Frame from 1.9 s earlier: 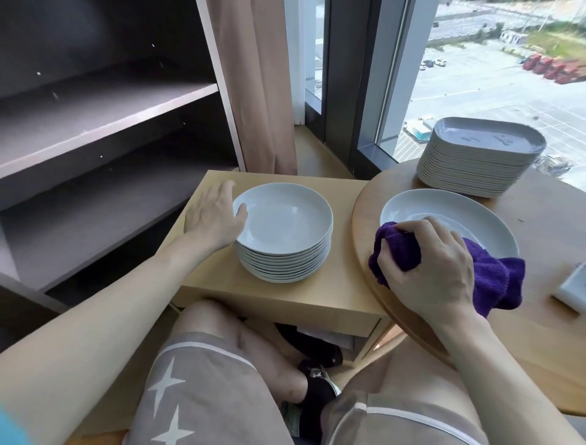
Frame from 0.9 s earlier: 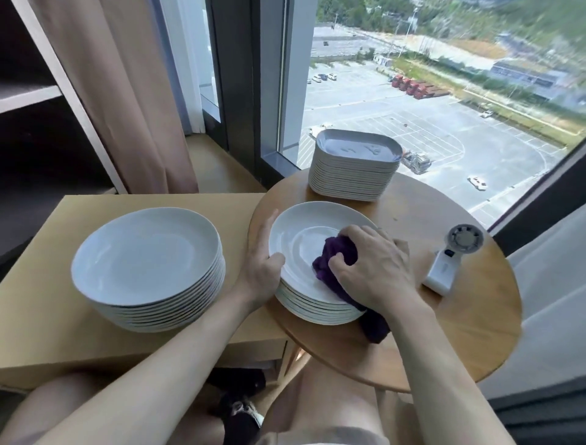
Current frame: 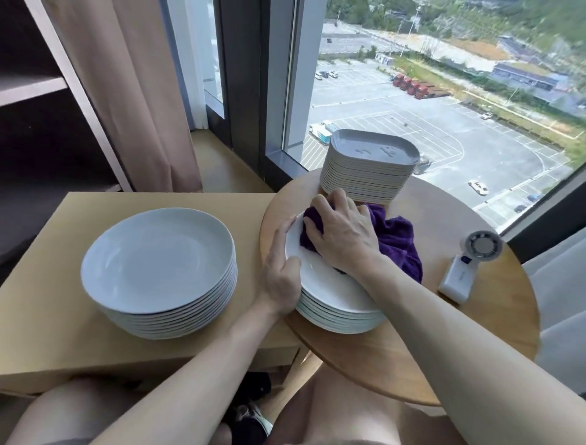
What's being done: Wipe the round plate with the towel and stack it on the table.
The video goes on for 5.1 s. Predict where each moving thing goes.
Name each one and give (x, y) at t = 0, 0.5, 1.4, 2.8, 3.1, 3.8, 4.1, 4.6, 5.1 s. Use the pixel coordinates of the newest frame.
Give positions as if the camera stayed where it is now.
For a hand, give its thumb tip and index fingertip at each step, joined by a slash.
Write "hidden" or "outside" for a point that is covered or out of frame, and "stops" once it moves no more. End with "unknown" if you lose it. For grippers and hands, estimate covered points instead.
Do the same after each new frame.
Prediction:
purple towel: (385, 239) (393, 290) (383, 251) (390, 281) (379, 256) (389, 294) (389, 294) (376, 263) (386, 266)
left hand: (294, 260)/(297, 220) (296, 254)/(298, 215) (294, 244)/(302, 221) (291, 242)/(302, 218) stops
right hand: (308, 218)/(319, 211) (356, 238)/(367, 229) (302, 215)/(315, 215) (306, 242)/(320, 252) (304, 221)/(315, 225) (361, 238)/(371, 244) (329, 256)/(342, 264) (301, 229)/(310, 234) (339, 213)/(351, 213)

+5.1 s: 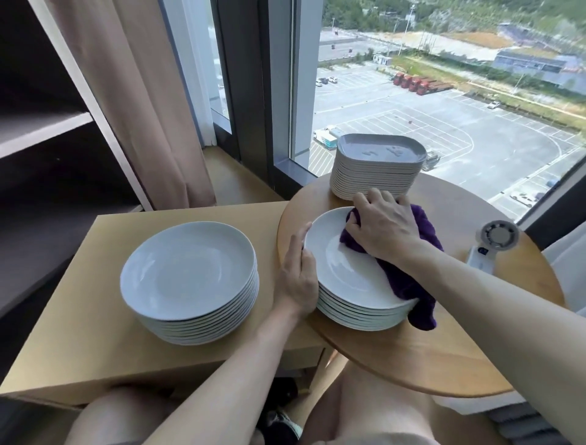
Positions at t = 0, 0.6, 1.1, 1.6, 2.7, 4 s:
purple towel: (403, 261) (404, 279) (400, 261) (406, 277) (392, 265) (399, 295)
round white plate: (361, 257) (361, 257) (361, 257) (361, 257) (354, 254) (193, 258)
left hand: (307, 248)/(313, 224) (304, 247)/(310, 221) (305, 246)/(311, 224) (307, 246)/(312, 221) (346, 291)/(345, 282) (187, 302)/(177, 308)
right hand: (352, 214)/(363, 213) (334, 252)/(349, 255) (327, 218)/(336, 222) (327, 264)/(350, 246) (367, 245)/(380, 235) (329, 261)/(341, 246)

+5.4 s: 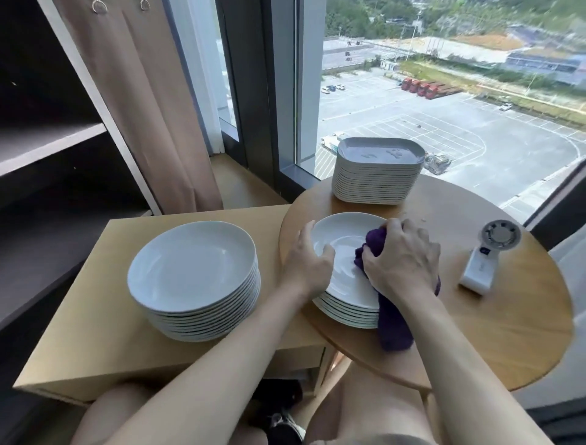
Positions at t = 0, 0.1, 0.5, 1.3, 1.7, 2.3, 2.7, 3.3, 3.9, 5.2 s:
purple towel: (389, 289) (388, 286) (398, 254) (404, 298) (409, 247) (391, 247) (401, 260) (415, 250) (392, 245) (403, 247)
left hand: (329, 242)/(314, 219) (326, 242)/(313, 219) (316, 236)/(320, 220) (315, 257)/(320, 222) (316, 246)/(316, 222) (306, 234)/(317, 223) (312, 257)/(319, 225) (311, 255)/(317, 224) (318, 224)/(321, 221) (312, 251)/(315, 227)
right hand: (366, 244)/(386, 233) (365, 241)/(384, 231) (330, 228)/(346, 221) (365, 265)/(376, 259) (351, 221)/(364, 225) (316, 230)/(322, 237) (327, 255)/(338, 265) (365, 223)/(375, 230) (322, 223)/(329, 232) (340, 216)/(348, 220)

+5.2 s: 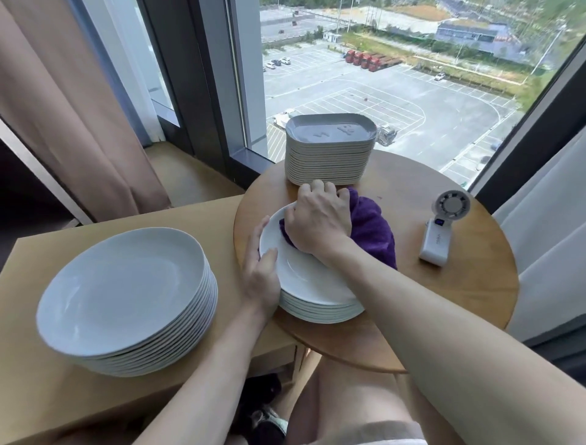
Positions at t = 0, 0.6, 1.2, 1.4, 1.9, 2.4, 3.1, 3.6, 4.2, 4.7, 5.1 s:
purple towel: (364, 229) (355, 241) (376, 246) (375, 235) (355, 231) (373, 257) (373, 256) (359, 238) (364, 235) (341, 248) (335, 256)
round white plate: (316, 252) (316, 252) (316, 252) (316, 252) (316, 252) (316, 252) (316, 252) (321, 251) (320, 251) (303, 248) (196, 249)
left hand: (269, 247)/(270, 220) (257, 234)/(269, 218) (269, 251)/(267, 217) (269, 249)/(273, 217) (265, 247)/(268, 223) (265, 247)/(271, 219) (270, 246)/(267, 222) (296, 294)/(292, 288) (302, 285)/(288, 284) (267, 277)/(260, 282) (144, 287)/(141, 299)
right hand: (296, 205)/(306, 206) (273, 231)/(281, 245) (318, 241)/(331, 249) (315, 216)/(326, 220) (282, 212)/(292, 220) (299, 250)/(315, 254) (304, 259)/(328, 265) (352, 225)/(365, 233) (355, 222)/(367, 230) (322, 240)/(333, 237) (311, 247)/(323, 242)

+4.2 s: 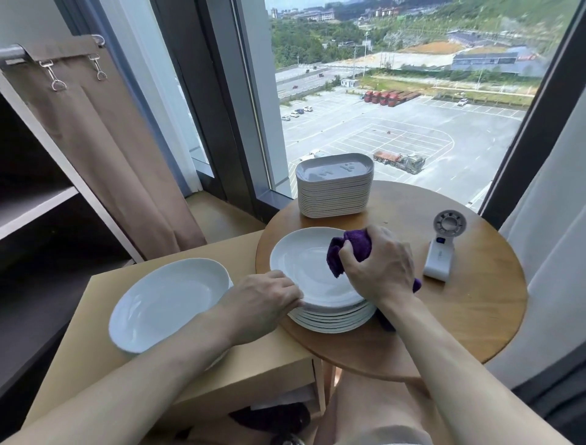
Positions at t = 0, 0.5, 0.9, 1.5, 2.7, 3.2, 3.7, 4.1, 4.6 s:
purple towel: (355, 252) (336, 264) (330, 270) (361, 284) (357, 267) (381, 253) (362, 256) (356, 274) (367, 254)
round white plate: (320, 268) (305, 266) (221, 270) (168, 299) (165, 303) stops
left hand: (303, 295)/(296, 298) (276, 290)/(270, 294) (184, 297)/(182, 307) (155, 338)/(152, 347) (309, 259)/(292, 230) (301, 259)/(289, 229) (294, 243)/(292, 232) (304, 246)/(292, 231) (296, 247)/(288, 231)
right hand: (346, 242)/(358, 248) (319, 258)/(330, 256) (309, 263)/(321, 260) (293, 277)/(306, 274) (340, 257)/(349, 246) (326, 240)/(336, 237) (287, 264)/(286, 251) (324, 287)/(331, 277) (321, 242)/(333, 239)

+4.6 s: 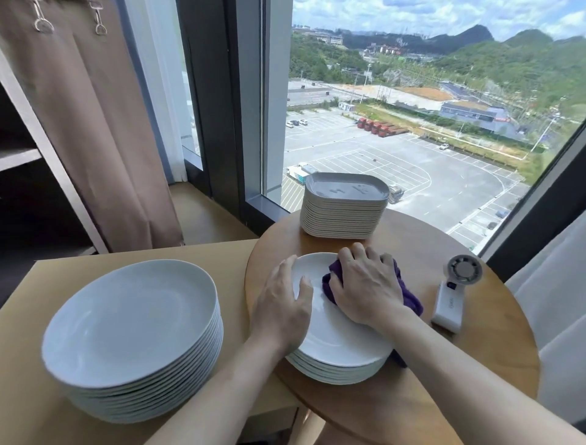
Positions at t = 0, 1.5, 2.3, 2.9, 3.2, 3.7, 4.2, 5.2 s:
purple towel: (380, 292) (381, 290) (370, 299) (380, 308) (383, 288) (368, 289) (369, 312) (367, 292)
left hand: (304, 272)/(294, 250) (299, 286)/(293, 254) (297, 270)/(297, 261) (291, 302)/(288, 261) (291, 295)/(289, 261) (281, 286)/(296, 266) (278, 299)/(289, 270) (275, 297)/(284, 267)
right hand: (330, 269)/(342, 267) (337, 271)/(350, 270) (284, 293)/(285, 279) (344, 286)/(357, 283) (324, 262)/(336, 266) (287, 277)/(301, 277) (338, 325)/(345, 312) (286, 276)/(302, 272)

